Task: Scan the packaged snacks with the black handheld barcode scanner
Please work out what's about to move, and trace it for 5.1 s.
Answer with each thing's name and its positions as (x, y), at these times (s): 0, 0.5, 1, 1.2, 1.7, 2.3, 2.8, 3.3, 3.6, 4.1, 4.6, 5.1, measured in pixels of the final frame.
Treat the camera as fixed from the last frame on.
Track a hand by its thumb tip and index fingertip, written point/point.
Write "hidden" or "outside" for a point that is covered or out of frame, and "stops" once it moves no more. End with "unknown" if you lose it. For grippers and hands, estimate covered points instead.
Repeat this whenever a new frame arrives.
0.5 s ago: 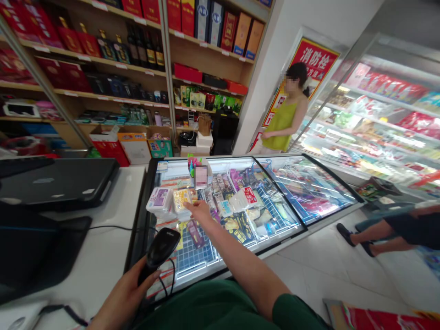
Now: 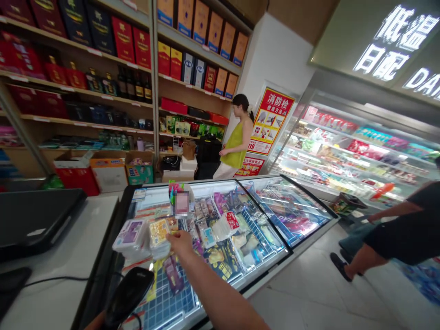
black handheld barcode scanner: (124, 301) (124, 299) (125, 297) (138, 303) (155, 293) (167, 286) (169, 284) (173, 285) (174, 286) (175, 284) (169, 281) (146, 292)
yellow-label snack packet: (159, 233) (159, 234) (165, 235) (169, 236) (196, 236) (202, 241) (202, 242) (202, 244) (202, 245) (201, 245) (205, 246) (207, 241)

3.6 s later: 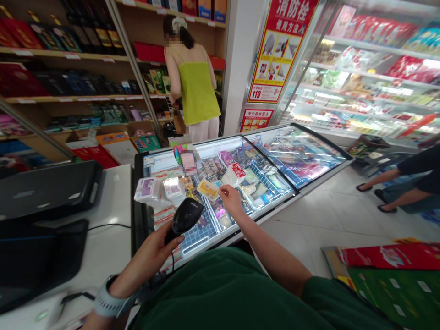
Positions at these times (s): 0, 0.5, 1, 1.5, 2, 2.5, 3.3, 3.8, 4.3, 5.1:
black handheld barcode scanner: (186, 218) (187, 217) (182, 216) (165, 224) (161, 224) (153, 228) (148, 232) (159, 227) (179, 219) (187, 220)
yellow-label snack packet: (208, 190) (208, 189) (212, 191) (215, 188) (217, 185) (214, 185) (214, 185) (214, 185) hidden hidden
purple-label snack packet: (173, 187) (173, 187) (173, 187) (173, 187) (173, 187) (173, 187) (171, 185) (189, 186) (209, 185) (212, 187)
left hand: (185, 236)/(185, 219) (186, 235)/(186, 218) (183, 233)/(182, 218) (167, 240)/(166, 226) (161, 241)/(161, 228) (154, 245)/(155, 231) (149, 249)/(150, 237) (159, 245)/(160, 229) (177, 238)/(178, 218) (185, 238)/(186, 220)

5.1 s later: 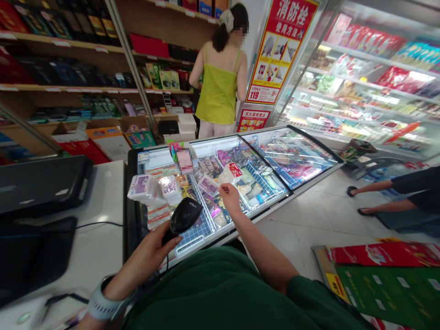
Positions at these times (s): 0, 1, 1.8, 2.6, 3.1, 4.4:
black handheld barcode scanner: (184, 218) (186, 217) (177, 217) (158, 225) (148, 227) (149, 228)
purple-label snack packet: (168, 186) (168, 186) (168, 186) (168, 186) (168, 186) (184, 184)
left hand: (181, 237)/(183, 218) (184, 235)/(185, 216) (178, 235)/(177, 219) (159, 242)/(159, 227) (149, 245)/(150, 230) (150, 246)/(151, 231)
right hand: (219, 188)/(220, 188) (220, 188)/(220, 188) (225, 188)/(224, 191) (222, 187)/(222, 188) (203, 192)/(204, 197) (192, 187)/(194, 188)

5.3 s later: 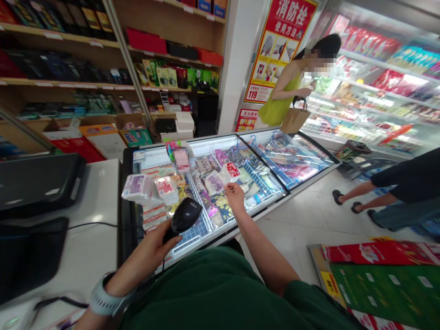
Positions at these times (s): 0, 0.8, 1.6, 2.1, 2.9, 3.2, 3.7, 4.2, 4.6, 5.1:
black handheld barcode scanner: (184, 218) (186, 217) (188, 217) (179, 216) (154, 226) (149, 227) (134, 232) (130, 234) (134, 233) (146, 226)
red-label snack packet: (165, 186) (165, 186) (165, 186) (165, 186) (165, 186) (165, 186) (165, 186) (165, 184) (168, 185) (190, 185)
left hand: (182, 236)/(183, 219) (184, 235)/(185, 216) (185, 235)/(186, 217) (177, 234)/(178, 216) (154, 243)/(153, 228) (149, 245)/(150, 232) (135, 250)/(138, 238) (131, 253)/(134, 238) (135, 251)/(136, 236) (147, 244)/(148, 230)

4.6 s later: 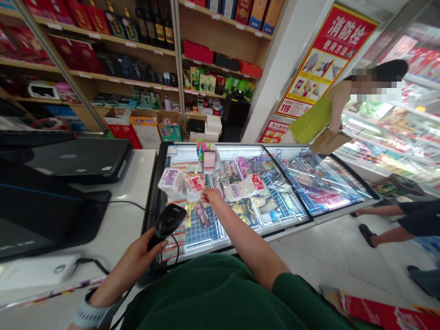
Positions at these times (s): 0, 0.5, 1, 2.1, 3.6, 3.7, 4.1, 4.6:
black handheld barcode scanner: (168, 224) (179, 220) (199, 218) (211, 220) (211, 220) (209, 218) (193, 219) (182, 221)
red-label snack packet: (196, 183) (215, 188) (230, 192) (232, 194) (231, 194) (232, 194) (234, 191) (234, 191)
left hand: (167, 241)/(168, 227) (178, 237)/(179, 224) (196, 236)/(197, 219) (208, 237)/(209, 220) (208, 236)/(210, 218) (205, 235)/(207, 218) (189, 233)/(189, 221) (177, 234)/(179, 221)
right hand: (201, 189)/(204, 192) (222, 192)/(224, 194) (240, 196)/(241, 196) (243, 199)/(245, 199) (243, 199)/(245, 199) (244, 199)/(245, 199) (244, 194)/(243, 196) unknown

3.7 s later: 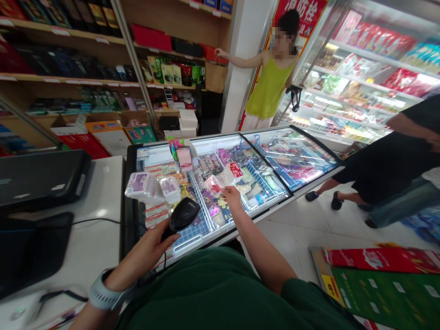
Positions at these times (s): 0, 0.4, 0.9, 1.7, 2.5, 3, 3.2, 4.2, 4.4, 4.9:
black handheld barcode scanner: (182, 216) (166, 221) (154, 226) (142, 233) (148, 230) (162, 221) (171, 217) (186, 215) stops
purple-label snack packet: (168, 186) (168, 186) (168, 186) (168, 186) (174, 188) (197, 185) (205, 185) (211, 188) stops
left hand: (179, 234)/(181, 217) (162, 236)/(162, 224) (149, 240)/(151, 226) (135, 251)/(136, 235) (142, 246)/(143, 231) (157, 236)/(158, 222) (167, 232)/(167, 217) (181, 230)/(182, 216) stops

